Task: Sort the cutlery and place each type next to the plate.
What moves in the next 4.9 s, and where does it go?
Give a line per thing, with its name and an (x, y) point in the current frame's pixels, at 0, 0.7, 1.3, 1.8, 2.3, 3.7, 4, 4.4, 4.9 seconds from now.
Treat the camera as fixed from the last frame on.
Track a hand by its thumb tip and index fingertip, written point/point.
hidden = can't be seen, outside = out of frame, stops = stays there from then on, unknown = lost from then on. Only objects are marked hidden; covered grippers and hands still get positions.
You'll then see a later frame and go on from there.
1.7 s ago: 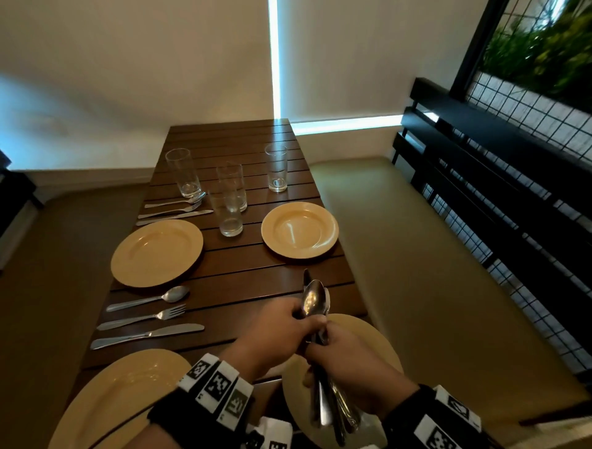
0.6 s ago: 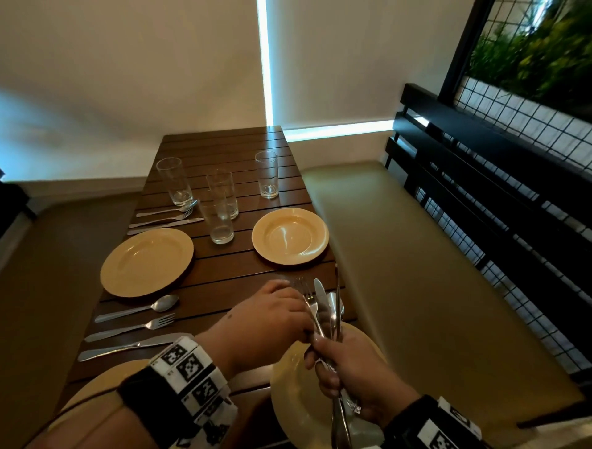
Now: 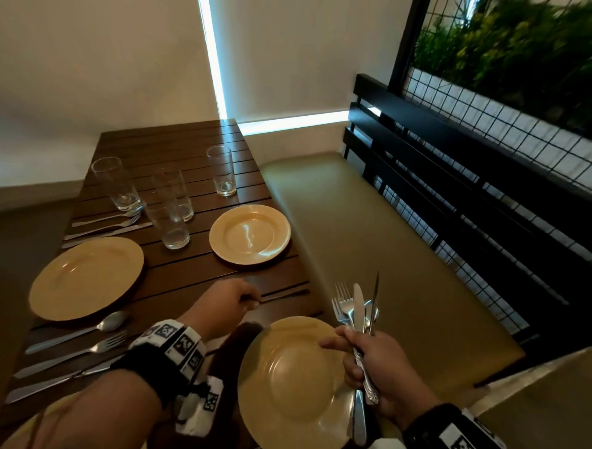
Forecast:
bunch of silver cutlery: (358, 347) (360, 357) (359, 358) (333, 299) (260, 251) (326, 357) (343, 357) (350, 352) (358, 348)
silver spoon: (262, 299) (269, 312) (276, 315) (281, 313) stops
silver fork: hidden hidden hidden hidden hidden (272, 338) (318, 379) (294, 341) (271, 293)
left hand: (256, 302)/(261, 304) (266, 312)/(263, 318) (273, 314)/(271, 319) (265, 286)/(272, 292) (244, 296)/(269, 285) (251, 285)/(256, 299) (293, 337)/(297, 324) (294, 341)/(303, 336) (273, 294)/(277, 296)
right hand: (345, 329)/(336, 336) (347, 341)/(337, 348) (346, 343)/(336, 349) (325, 287)/(312, 295) (229, 253)/(222, 253) (307, 351)/(295, 368) (322, 361)/(315, 378) (329, 347)/(322, 360) (340, 344)/(329, 359)

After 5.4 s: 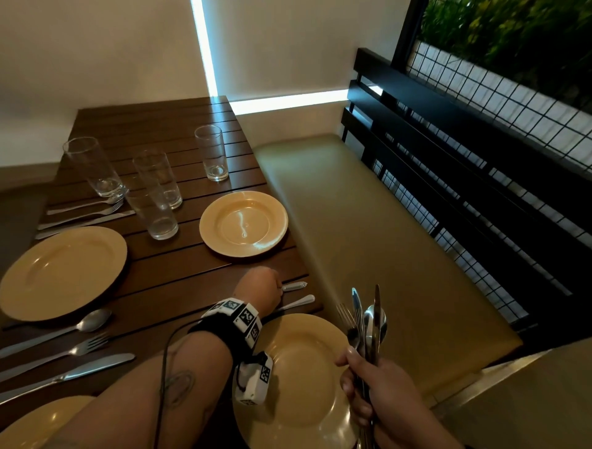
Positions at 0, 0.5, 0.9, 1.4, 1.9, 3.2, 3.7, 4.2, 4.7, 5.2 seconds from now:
bunch of silver cutlery: (367, 356) (363, 352) (362, 355) (317, 372) (286, 382) (299, 343) (306, 340) (307, 340) (286, 340) (313, 411)
silver fork: (282, 289) (282, 288) (271, 294) stops
silver table knife: hidden hidden hidden (293, 322) (249, 339) (245, 271) (264, 277) (268, 275) (252, 280) (252, 280)
left hand: (277, 287)/(280, 289) (276, 288)/(278, 290) (296, 274)/(288, 270) (278, 287)/(281, 294) (246, 300)/(257, 267) (242, 272)/(248, 267) (258, 278)/(265, 272) (264, 268)/(266, 267) (300, 331)/(276, 319) (290, 350)/(291, 342)
right hand: (346, 350)/(335, 368) (343, 349)/(329, 367) (339, 354)/(327, 373) (295, 381)/(284, 402) (263, 403)/(261, 433) (289, 348)/(282, 364) (296, 344)/(288, 348) (300, 343)/(288, 350) (287, 367)/(286, 330) (300, 396)/(282, 416)

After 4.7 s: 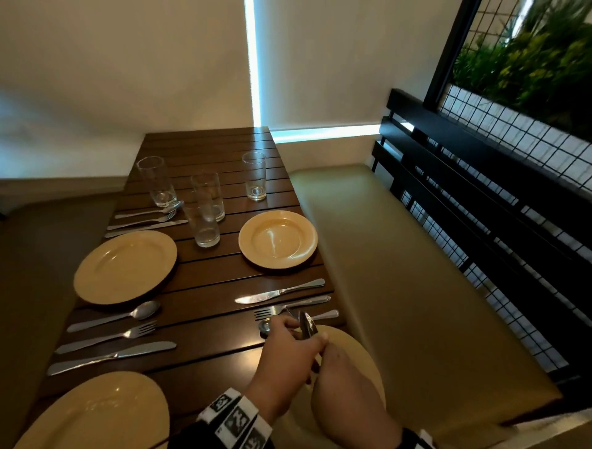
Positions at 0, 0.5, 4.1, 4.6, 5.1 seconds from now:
bunch of silver cutlery: (312, 343) (335, 401) hidden hidden hidden
silver spoon: hidden (318, 373) (274, 217) stops
left hand: (325, 335)/(304, 323) (317, 347)/(318, 342) (265, 209)/(270, 211) (269, 209)/(271, 209) (288, 216)/(293, 225)
right hand: (312, 366)/(312, 334) (325, 386)/(307, 402) unknown

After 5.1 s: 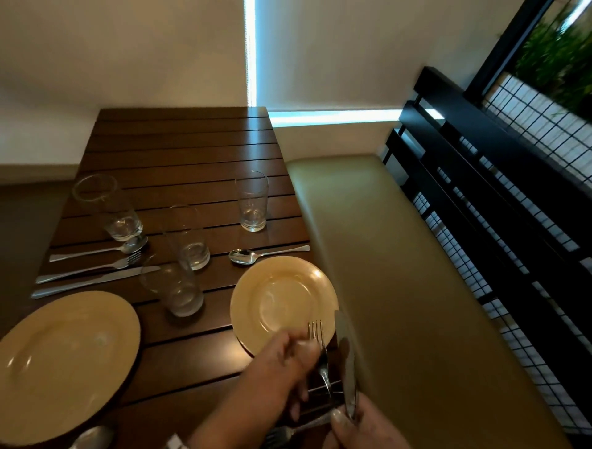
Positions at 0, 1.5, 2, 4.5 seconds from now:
silver fork: (323, 366) hidden hidden (275, 242)

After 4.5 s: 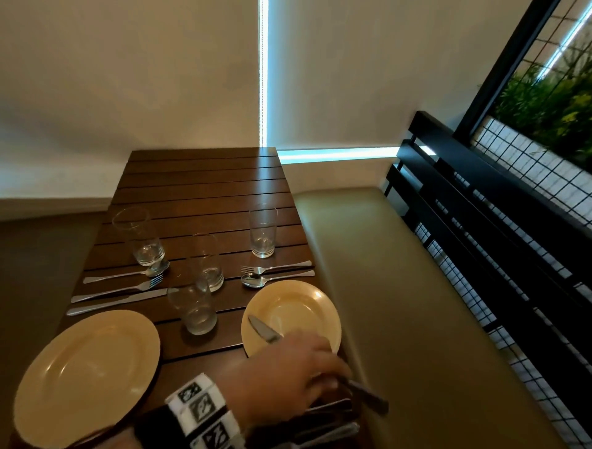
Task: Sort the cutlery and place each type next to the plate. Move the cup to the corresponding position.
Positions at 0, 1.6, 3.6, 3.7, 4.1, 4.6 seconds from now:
clear drinking glass: (205, 263) (205, 263) (205, 263) (205, 263) (207, 262) (172, 282)
clear drinking glass: (193, 305) (193, 305) (193, 305) (193, 305) (187, 307) (195, 331)

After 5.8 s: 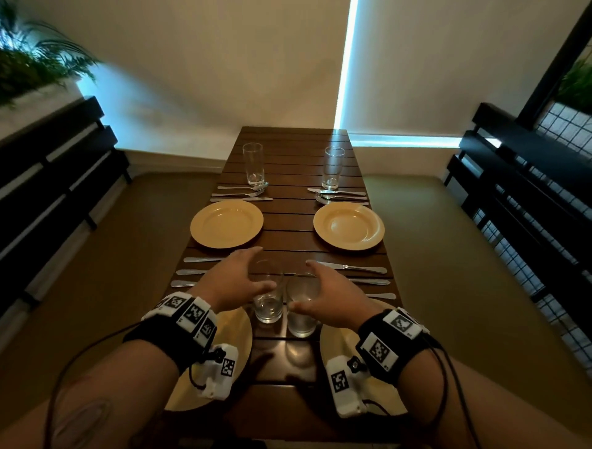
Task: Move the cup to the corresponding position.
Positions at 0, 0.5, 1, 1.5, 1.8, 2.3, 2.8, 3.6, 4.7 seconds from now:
clear drinking glass: (302, 305) (306, 300) (310, 292) stops
clear drinking glass: (254, 165) (254, 165) (254, 165) (254, 165) (254, 165) (254, 165) (254, 165) (258, 163) (273, 241)
clear drinking glass: (332, 169) (332, 169) (332, 169) (332, 169) (332, 169) (332, 169) (332, 169) (332, 163) (303, 226)
left hand: (276, 285)/(261, 244) (274, 284)/(262, 255) (274, 282)/(261, 252) (273, 282)/(262, 252) (265, 263)/(248, 233) (246, 199)/(239, 174) (254, 157)/(239, 141) (263, 162)/(257, 143) (271, 238)/(278, 209)
right hand: (288, 306)/(307, 259) (298, 295)/(314, 261) (303, 285)/(321, 255) (303, 286)/(321, 256) (306, 278)/(331, 246) (346, 191)/(361, 174) (327, 156)/(345, 148) (325, 159)/(336, 148) (299, 223)/(300, 198)

